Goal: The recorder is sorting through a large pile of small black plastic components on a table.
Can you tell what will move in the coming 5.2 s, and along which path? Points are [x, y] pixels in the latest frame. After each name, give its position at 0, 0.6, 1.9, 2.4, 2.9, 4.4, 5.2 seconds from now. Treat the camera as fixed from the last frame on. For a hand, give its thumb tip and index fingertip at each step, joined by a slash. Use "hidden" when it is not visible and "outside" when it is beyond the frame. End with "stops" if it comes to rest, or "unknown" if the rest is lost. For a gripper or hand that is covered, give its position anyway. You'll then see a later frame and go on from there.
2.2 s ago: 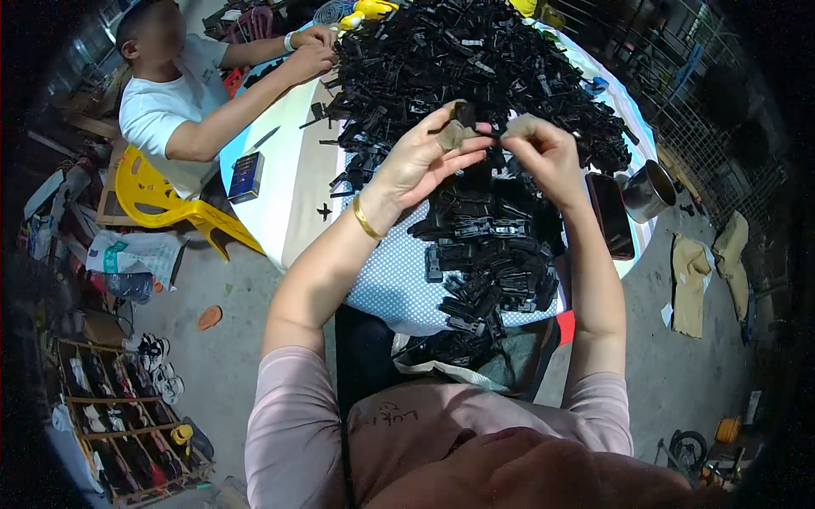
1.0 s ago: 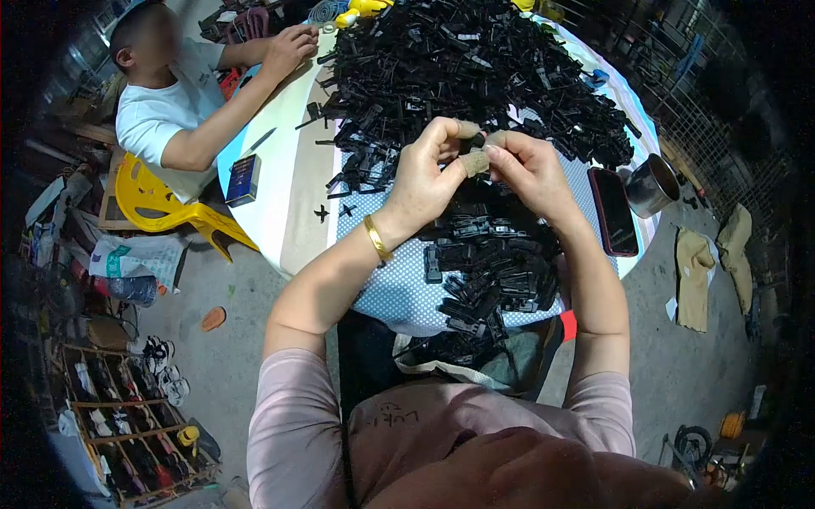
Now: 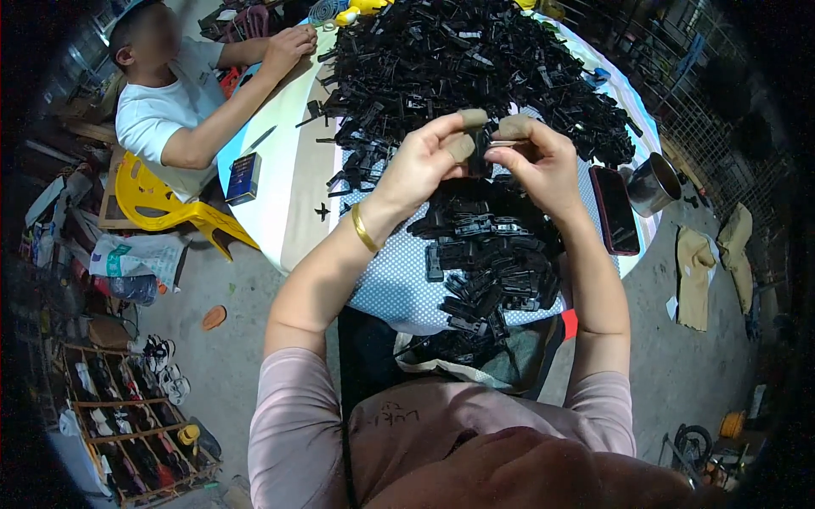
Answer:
small black plastic component: hidden hidden [480, 149] [468, 136] [474, 142] [469, 140] [485, 153]
left hand: [470, 139]/[481, 120] [483, 156]/[480, 129] [466, 137]/[481, 126] [474, 150]/[472, 123] [476, 155]/[471, 137] [483, 154]/[485, 124] [492, 174]/[497, 142]
right hand: [492, 152]/[498, 139] [483, 147]/[480, 158] [498, 158]/[491, 136] [503, 134]/[497, 132] [482, 145]/[485, 160] [490, 138]/[483, 155] [548, 123]/[550, 112]

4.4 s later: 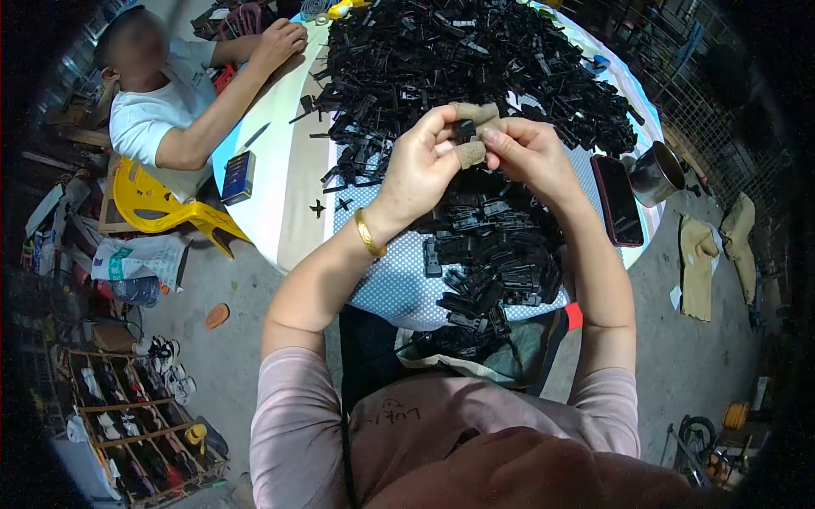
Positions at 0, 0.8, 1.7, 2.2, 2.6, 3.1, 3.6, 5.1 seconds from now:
small black plastic component: [465, 131] [482, 144] hidden hidden hidden hidden hidden hidden
small black plastic component: hidden hidden [461, 113] [459, 121] [461, 134] [466, 139] [485, 152] hidden
left hand: [479, 145]/[481, 114] [490, 165]/[494, 132] [452, 118]/[466, 92] [474, 138]/[464, 99] [476, 146]/[474, 117] [469, 149]/[462, 95] [477, 165]/[481, 142] [501, 191]/[509, 139]
right hand: [487, 129]/[480, 146] [547, 111]/[550, 101] [477, 148]/[476, 139] [492, 123]/[477, 125] [477, 136]/[473, 149] [473, 142]/[476, 135] [496, 152]/[485, 134] [538, 142]/[544, 134]

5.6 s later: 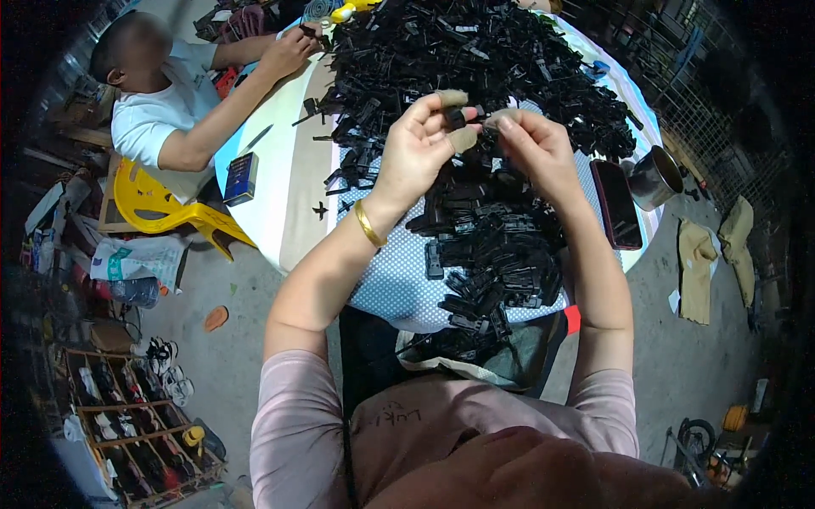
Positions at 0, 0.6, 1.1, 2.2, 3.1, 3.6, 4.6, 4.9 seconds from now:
small black plastic component: [457, 120] [465, 139] [485, 152] [476, 135] [493, 205] hidden hidden hidden
small black plastic component: hidden hidden hidden hidden hidden [482, 124] [473, 129] [460, 130]
left hand: [473, 135]/[465, 98] [478, 151]/[472, 122] [484, 184]/[486, 111] [480, 151]/[474, 123] [507, 226]/[525, 198] [489, 163]/[475, 94] [467, 137]/[465, 119] [444, 113]/[458, 98]
right hand: [500, 121]/[485, 126] [481, 136]/[471, 144] [496, 147]/[496, 139] [488, 139]/[488, 148] [539, 138]/[530, 118] [485, 133]/[484, 128] [481, 137]/[477, 141] [484, 156]/[486, 136]

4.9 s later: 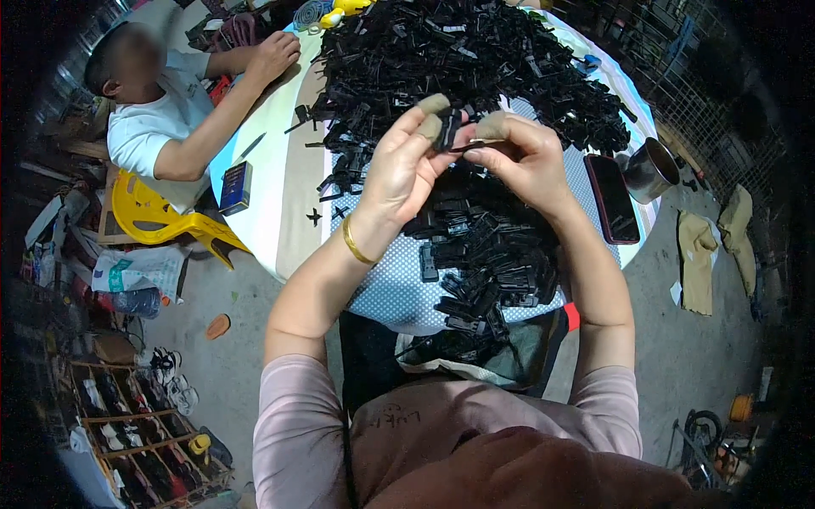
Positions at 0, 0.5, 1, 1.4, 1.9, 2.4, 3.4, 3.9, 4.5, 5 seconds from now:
small black plastic component: [448, 131] [463, 142] [455, 141] [472, 152] hidden hidden hidden hidden hidden hidden
small black plastic component: hidden hidden hidden hidden [511, 138] [463, 119] [440, 111] [459, 129] [465, 133] [459, 117]
left hand: [431, 115]/[445, 99] [473, 163]/[473, 119] [468, 153]/[458, 127] [480, 177]/[477, 130] [473, 150]/[480, 139] [444, 120]/[445, 97] [449, 125]/[440, 90] [468, 148]/[456, 117] [470, 148]/[459, 122] [456, 126]/[452, 111]
right hand: [473, 156]/[475, 137] [477, 146]/[479, 143] [473, 143]/[459, 142] [513, 115]/[511, 114] [518, 138]/[523, 132] [494, 127]/[496, 124] [495, 120]/[481, 120] [486, 127]/[474, 131] [478, 135]/[471, 146] [474, 139]/[470, 140]

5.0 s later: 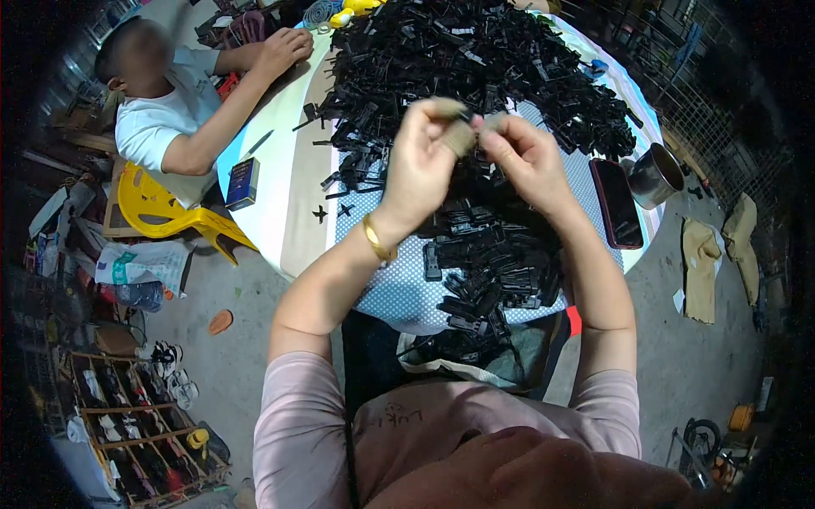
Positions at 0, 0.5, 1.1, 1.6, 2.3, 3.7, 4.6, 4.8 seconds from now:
small black plastic component: [466, 118] [473, 137] [463, 138] [472, 145] hidden hidden hidden hidden
small black plastic component: hidden hidden hidden hidden [559, 135] [458, 131] [491, 132] [495, 142]
left hand: [462, 127]/[459, 112] [480, 160]/[478, 112] [477, 156]/[473, 127] [485, 166]/[485, 132] [470, 136]/[485, 135] [470, 149]/[472, 115] [484, 168]/[478, 105] [481, 166]/[480, 113]
right hand: [480, 140]/[476, 141] [484, 148]/[490, 136] [478, 144]/[476, 159] [518, 129]/[521, 127] [565, 142]/[573, 135] [480, 141]/[472, 146] [494, 145]/[496, 133] [504, 141]/[507, 137]

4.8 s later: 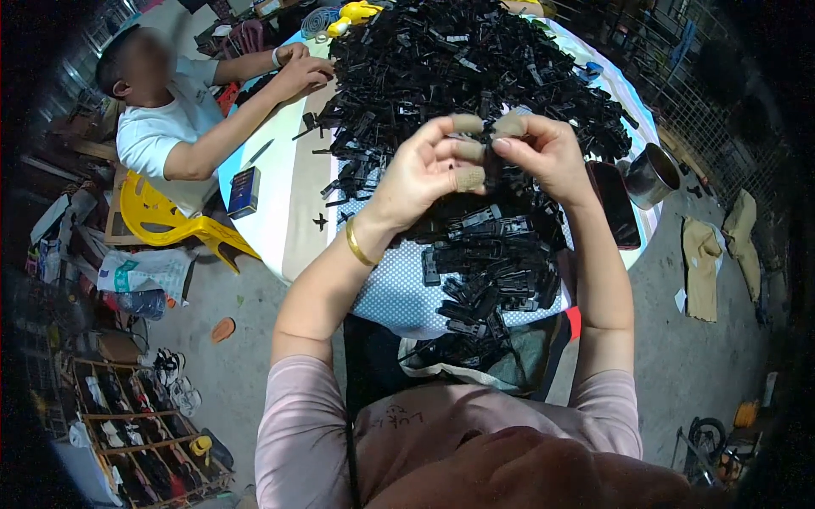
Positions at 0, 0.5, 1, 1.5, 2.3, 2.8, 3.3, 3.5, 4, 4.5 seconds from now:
small black plastic component: [489, 148] [481, 164] [467, 139] [468, 148] hidden hidden hidden hidden hidden hidden
small black plastic component: hidden hidden hidden hidden [557, 121] [452, 132] [457, 141] [449, 143] [466, 150] [479, 163]
left hand: [475, 172]/[473, 120] [466, 176]/[478, 150] [471, 156]/[465, 123] [465, 159]/[461, 144] [485, 175]/[488, 153] [461, 151]/[460, 113] [474, 154]/[463, 130] [467, 154]/[460, 136] [472, 164]/[461, 117] [474, 180]/[478, 162]
right hand: [498, 147]/[501, 143] [492, 163]/[486, 146] [487, 144]/[484, 146] [475, 153]/[477, 162] [567, 127]/[567, 128] [477, 151]/[469, 133] [473, 143]/[461, 141] [471, 147]/[458, 154] [466, 168]/[469, 152] [487, 168]/[483, 160]

